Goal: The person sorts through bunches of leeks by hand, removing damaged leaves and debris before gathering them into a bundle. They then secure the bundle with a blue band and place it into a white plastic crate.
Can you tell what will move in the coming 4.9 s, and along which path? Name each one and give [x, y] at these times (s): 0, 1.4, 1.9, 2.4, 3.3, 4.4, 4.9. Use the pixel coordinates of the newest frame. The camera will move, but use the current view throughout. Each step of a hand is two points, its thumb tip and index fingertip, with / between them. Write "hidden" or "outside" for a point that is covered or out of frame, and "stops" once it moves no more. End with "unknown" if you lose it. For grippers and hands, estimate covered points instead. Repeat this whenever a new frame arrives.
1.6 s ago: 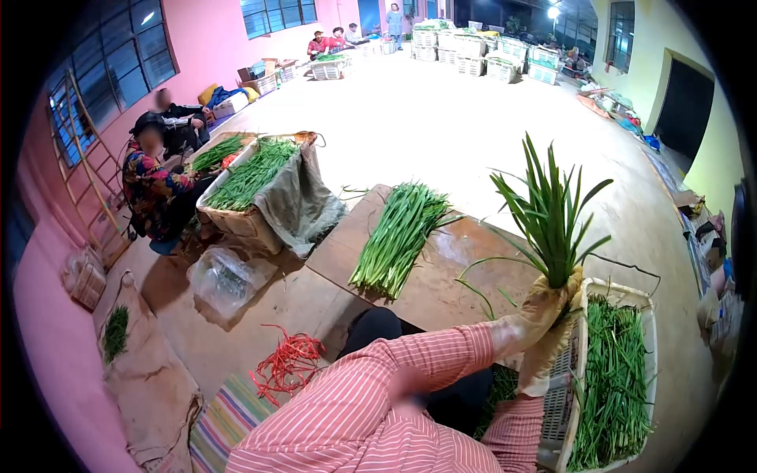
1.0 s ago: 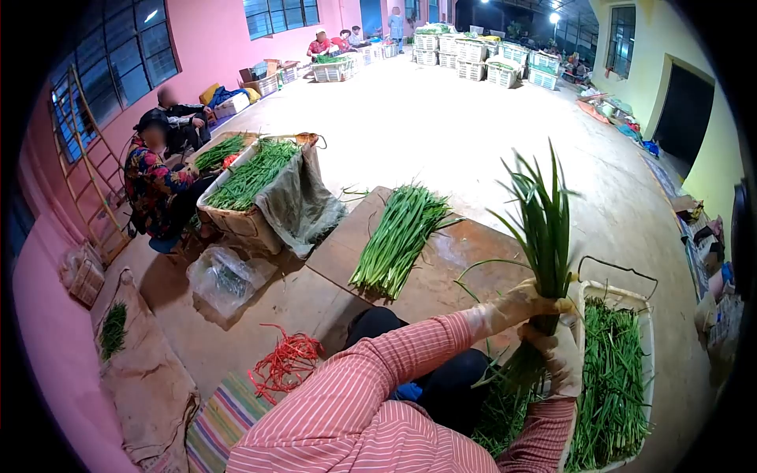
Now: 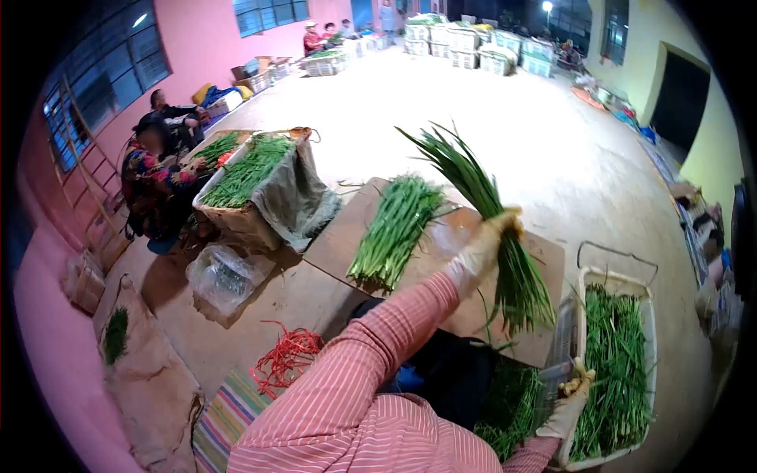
bunch of green leeks: [499, 227] [473, 227] [487, 244] [489, 242] [469, 245] [465, 237] [469, 231]
left hand: [516, 210]/[522, 214] [487, 212]/[488, 208] [506, 236]/[509, 232] [509, 233]/[513, 242] [472, 218]/[475, 213] [473, 216]/[477, 212] [479, 208]/[482, 209]
right hand: [590, 368]/[581, 357] [543, 360]/[555, 366] [534, 318]/[545, 309] [537, 317]/[542, 312] [538, 310]/[545, 306] [516, 324]/[515, 321] [540, 343]/[559, 331]

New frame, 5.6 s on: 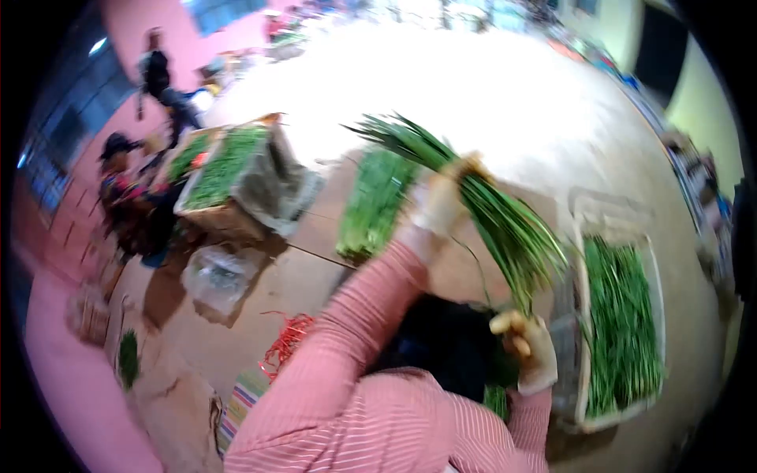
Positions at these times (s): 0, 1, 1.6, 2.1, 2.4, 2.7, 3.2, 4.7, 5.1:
bunch of green leeks: [468, 187] [379, 209] [382, 208] [431, 194] [450, 190] [457, 194] [501, 185] [472, 222] [472, 222]
left hand: [482, 163]/[484, 168] [387, 191]/[393, 187] [394, 198]/[400, 197] [445, 191]/[457, 192] [461, 184]/[476, 184] [466, 194]/[474, 198] [446, 232]/[448, 236] [433, 234]/[435, 244] [437, 235]/[439, 245]
right hand: [516, 317]/[498, 329] [420, 241]/[427, 217] [560, 296]/[570, 293] [423, 237]/[437, 211] [442, 223]/[443, 217] [440, 223]/[439, 222] [485, 194]/[490, 196] [497, 221]/[503, 217] [503, 225]/[509, 219]

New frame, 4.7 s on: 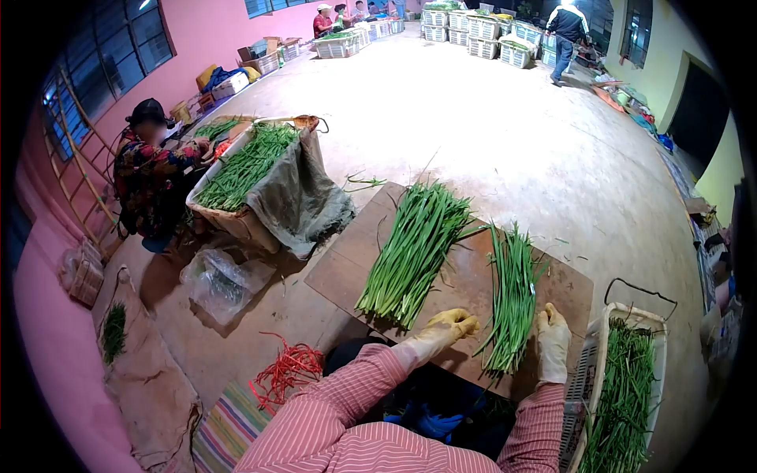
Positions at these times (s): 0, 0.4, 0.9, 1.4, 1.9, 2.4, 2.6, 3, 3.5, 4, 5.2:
left hand: [476, 319]/[474, 326] [479, 319]/[476, 327] [480, 320]/[477, 326] [470, 304]/[470, 312] [490, 336]/[480, 330] [501, 336]/[493, 341] [502, 344]/[492, 347] [488, 325]/[491, 329] [471, 311]/[480, 311] [500, 336]/[500, 344] [498, 328]/[488, 328]
right hand: [542, 313]/[548, 306] [544, 314]/[550, 306] [544, 313]/[551, 305] [556, 315]/[561, 309] [545, 324]/[544, 322] [528, 338]/[528, 349] [523, 340]/[525, 345] [498, 353]/[534, 312] [563, 337]/[563, 335] [509, 354]/[513, 355] [544, 327]/[559, 323]

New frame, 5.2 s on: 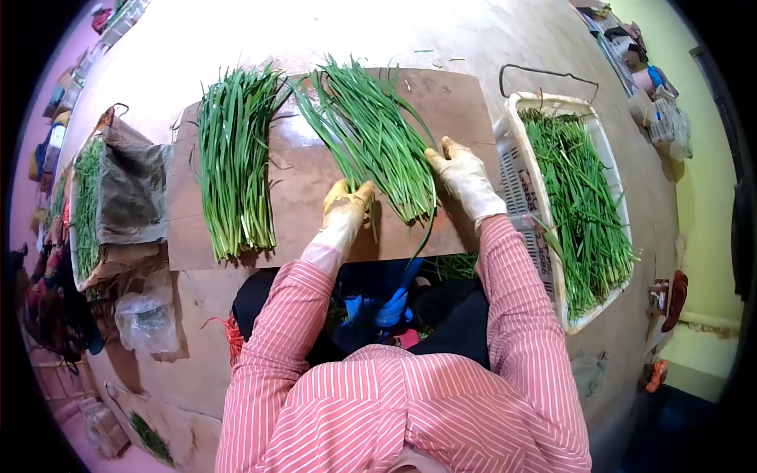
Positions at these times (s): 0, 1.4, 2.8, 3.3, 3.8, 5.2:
left hand: [370, 183]/[362, 188] [355, 180]/[339, 156] [382, 201]/[367, 177] [377, 193]/[355, 169] [370, 193]/[380, 162] [385, 187]/[402, 189]
right hand: [430, 154]/[451, 141] [399, 156]/[400, 151] [370, 139]/[379, 151] [390, 133]/[386, 131] [386, 186]/[403, 179] [399, 152]/[399, 161]

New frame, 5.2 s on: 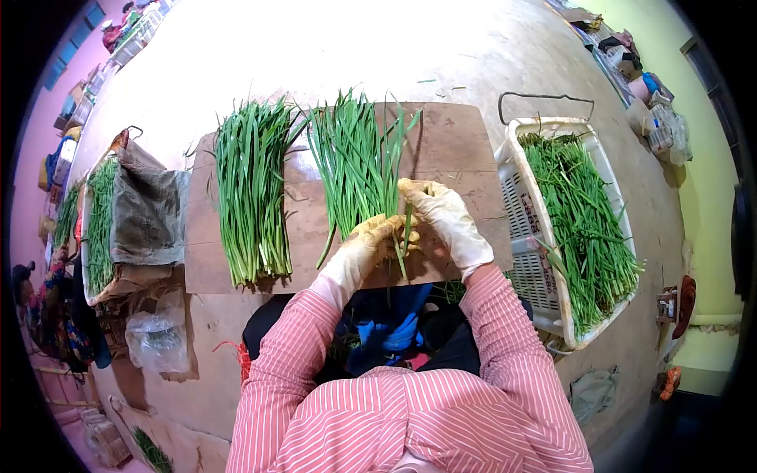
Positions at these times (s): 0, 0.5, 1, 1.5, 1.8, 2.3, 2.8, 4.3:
left hand: [395, 218]/[410, 219] [395, 213]/[405, 215] [389, 213]/[402, 224] [422, 239]/[394, 196] [388, 214]/[398, 208] [386, 209]/[400, 202] [392, 217]/[406, 219] [408, 225]/[405, 215]
right hand: [407, 185]/[407, 193] [409, 181]/[407, 189] [403, 182]/[403, 193] [427, 174]/[437, 195] [432, 169]/[433, 177] [465, 158]/[459, 159] [409, 189]/[405, 201] [390, 272]/[408, 278]

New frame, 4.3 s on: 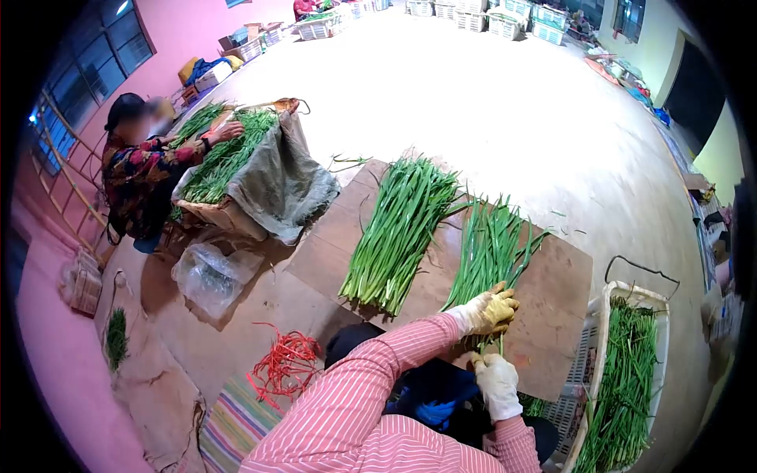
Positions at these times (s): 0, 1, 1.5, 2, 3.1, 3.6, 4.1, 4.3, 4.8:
blue cloth: [428, 408] [428, 408] [434, 418] [427, 425] [437, 437] [435, 430] [448, 421] [476, 411] [459, 379]
left hand: [504, 330]/[505, 321] [422, 399]/[406, 392] [449, 417]/[445, 416] [450, 395]/[461, 397] [451, 406]/[465, 382] [456, 403]/[472, 390] [485, 397]/[490, 398] [491, 348]/[491, 337] [486, 300]/[503, 286]
right hand: [475, 357]/[483, 370] [570, 410]/[572, 407] [562, 407]/[564, 406] [448, 422]/[461, 392] [474, 434]/[478, 413] [459, 407]/[486, 387] [461, 404]/[501, 374] [505, 397]/[539, 373] [477, 357]/[477, 329]

